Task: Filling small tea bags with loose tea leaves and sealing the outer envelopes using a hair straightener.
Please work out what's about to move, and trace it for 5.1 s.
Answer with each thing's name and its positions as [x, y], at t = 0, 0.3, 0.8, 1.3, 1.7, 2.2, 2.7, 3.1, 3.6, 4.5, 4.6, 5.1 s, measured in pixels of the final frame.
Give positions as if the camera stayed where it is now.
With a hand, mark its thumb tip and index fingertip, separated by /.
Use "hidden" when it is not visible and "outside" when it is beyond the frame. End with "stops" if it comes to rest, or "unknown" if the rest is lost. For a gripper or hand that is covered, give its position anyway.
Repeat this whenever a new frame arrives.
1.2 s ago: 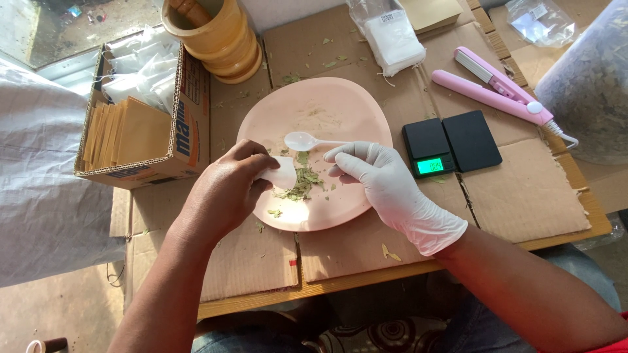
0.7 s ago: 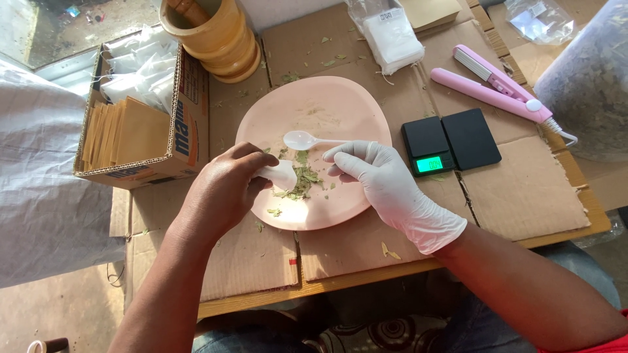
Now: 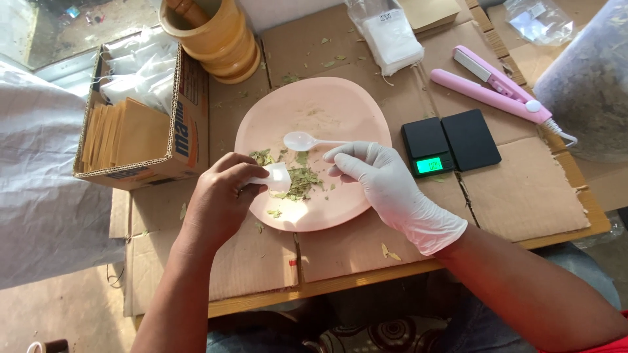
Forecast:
small white tea bag: [276, 177] [278, 175] [279, 174] [279, 175] [279, 173] [265, 166] [314, 171] [325, 174] [334, 181] [324, 183] [324, 181] [332, 179]
left hand: [265, 186]/[266, 172] [265, 185]/[272, 173] [268, 183]/[276, 165] [265, 183]/[272, 174] [266, 181]/[274, 164] [272, 185]/[254, 155] [323, 197]/[290, 153] [327, 196]/[304, 164] [328, 193]/[323, 170] [313, 185]/[324, 174] [313, 185]/[324, 174] [321, 188]/[323, 180]
right hand: [336, 156]/[325, 154] [335, 155]/[324, 155] [337, 156]/[325, 156] [337, 156]/[325, 156] [336, 156]/[324, 156] [327, 168]/[315, 158] [315, 175]/[312, 151] [337, 161]/[325, 142] [340, 162]/[324, 160] [334, 164]/[319, 162] [331, 171]/[316, 172] [342, 167]/[327, 155]

